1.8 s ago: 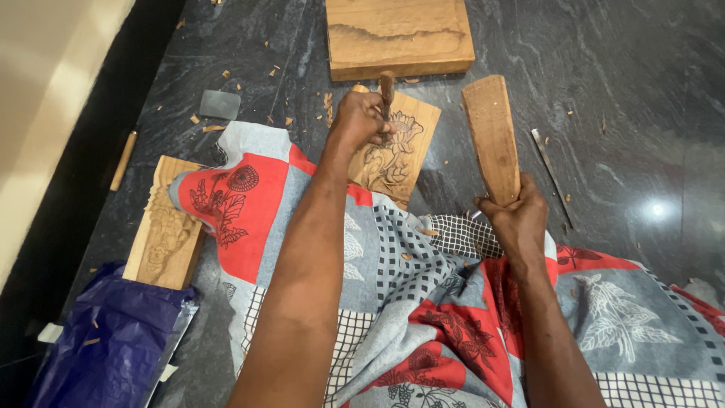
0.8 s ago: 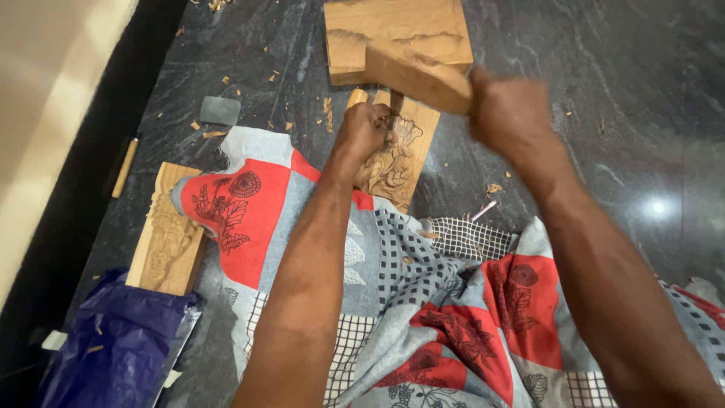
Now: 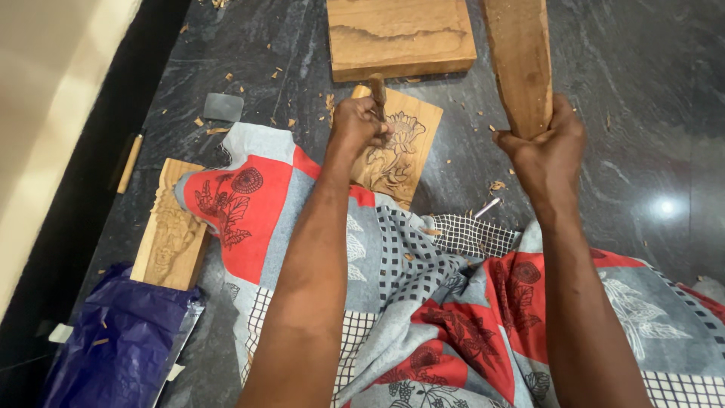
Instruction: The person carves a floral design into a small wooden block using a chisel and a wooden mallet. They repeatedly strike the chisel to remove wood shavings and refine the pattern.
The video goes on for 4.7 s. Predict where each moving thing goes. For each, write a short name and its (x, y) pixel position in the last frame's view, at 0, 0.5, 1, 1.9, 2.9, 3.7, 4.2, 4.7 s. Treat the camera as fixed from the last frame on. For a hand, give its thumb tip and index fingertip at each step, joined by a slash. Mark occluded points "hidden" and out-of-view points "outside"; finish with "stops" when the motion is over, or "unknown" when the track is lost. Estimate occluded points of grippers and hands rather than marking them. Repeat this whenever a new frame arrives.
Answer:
wooden mallet: (521, 62) (521, 57) (523, 51) (491, 168) (519, 119) (476, 184) stops
chisel with dark wooden handle: (379, 103) (396, 106) (363, 95) (392, 105) (379, 91) (357, 122) (357, 134) (367, 133)
left hand: (384, 125)/(387, 115) (387, 125)/(393, 120) (375, 110)/(375, 106) (397, 122)/(399, 118) (389, 106)/(390, 102) (364, 123)/(358, 117) (365, 127)/(352, 125) (368, 123)/(370, 122)
right hand: (498, 133)/(526, 104) (493, 120)/(529, 84) (505, 123)/(536, 86) (476, 223)/(489, 206) (499, 187)/(522, 165) (471, 236)/(481, 223) stops

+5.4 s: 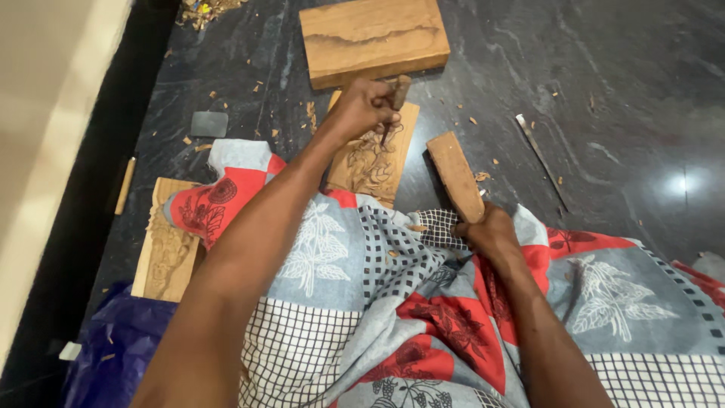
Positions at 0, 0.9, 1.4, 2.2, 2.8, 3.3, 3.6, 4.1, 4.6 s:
wooden mallet: (457, 177) (458, 177) (456, 177) (557, 62) (519, 132) (520, 130) (518, 131) (537, 106) (523, 49)
chisel with dark wooden handle: (395, 108) (399, 115) (398, 117) (400, 127) (394, 111) (393, 114) (392, 112) (397, 112) (398, 116)
left hand: (395, 116)/(396, 108) (398, 123)/(399, 119) (399, 123)/(398, 122) (394, 126)/(398, 132) (395, 114)/(394, 114) (395, 117)/(397, 117) (394, 116)/(396, 114) (394, 120)/(394, 121) (393, 128)/(396, 121)
right hand: (457, 231)/(468, 216) (457, 231)/(467, 214) (457, 231)/(466, 215) (495, 137)/(515, 114) (496, 193)/(521, 173) (496, 190)/(521, 171) (495, 192)/(520, 170) (511, 172)/(540, 137) (485, 122)/(503, 93)

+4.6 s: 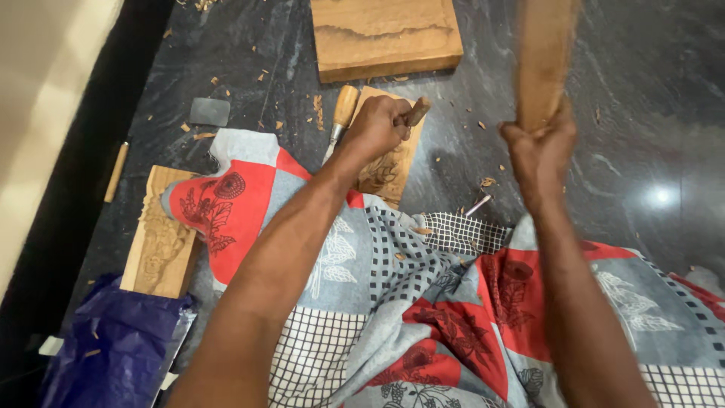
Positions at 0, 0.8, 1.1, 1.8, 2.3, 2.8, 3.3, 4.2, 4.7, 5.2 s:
wooden mallet: (545, 59) (529, 149) (528, 147) (593, 86) (511, 140) (459, 182) (457, 185) (522, 114) (556, 107) (376, 144)
chisel with dark wooden handle: (410, 118) (394, 109) (395, 111) (415, 118) (403, 112) (349, 128) (357, 145) (374, 143) (380, 144) (363, 161)
left hand: (404, 130)/(408, 123) (394, 112)/(401, 107) (394, 112)/(400, 110) (406, 129)/(409, 125) (404, 107)/(411, 102) (352, 124)/(344, 116) (364, 145)/(360, 135) (376, 150)/(378, 143) (380, 146)/(381, 140) (371, 145)/(369, 139)
right hand: (500, 130)/(520, 101) (501, 207)/(523, 189) (499, 208)/(522, 185) (512, 160)/(547, 140) (490, 199)/(512, 177) (449, 237)/(458, 223) (449, 238)/(460, 226) (478, 193)/(504, 173) (473, 179)/(540, 128) (443, 147)/(442, 137)

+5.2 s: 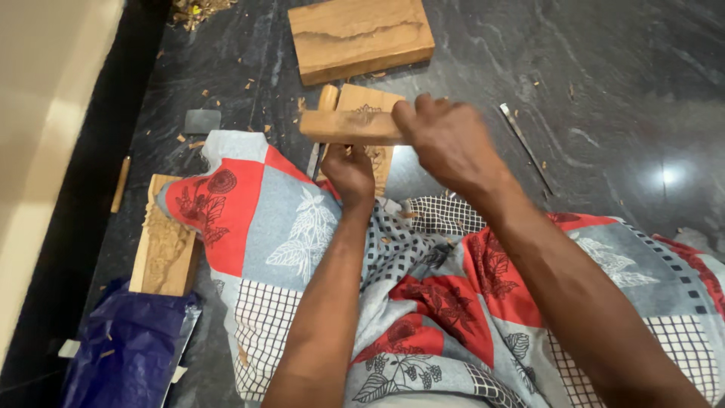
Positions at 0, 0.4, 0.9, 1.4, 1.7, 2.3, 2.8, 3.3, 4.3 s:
wooden mallet: (356, 127) (362, 105) (408, 85) (374, 65) (357, 76) (454, 123) (452, 112) (430, 79) (383, 109)
left hand: (355, 133)/(353, 128) (354, 142)/(354, 135) (350, 139)/(349, 134) (354, 138)/(353, 132) (351, 137)/(354, 138) (347, 139)/(340, 136) (348, 141)/(345, 133) (350, 133)/(351, 134) (358, 145)/(355, 139)
right hand: (417, 125)/(414, 115) (414, 135)/(416, 109) (445, 134)/(460, 106) (408, 116)/(437, 75) (413, 124)/(428, 91) (464, 166)/(487, 148) (460, 162)/(490, 143) (448, 135)/(480, 112) (433, 135)/(436, 112)

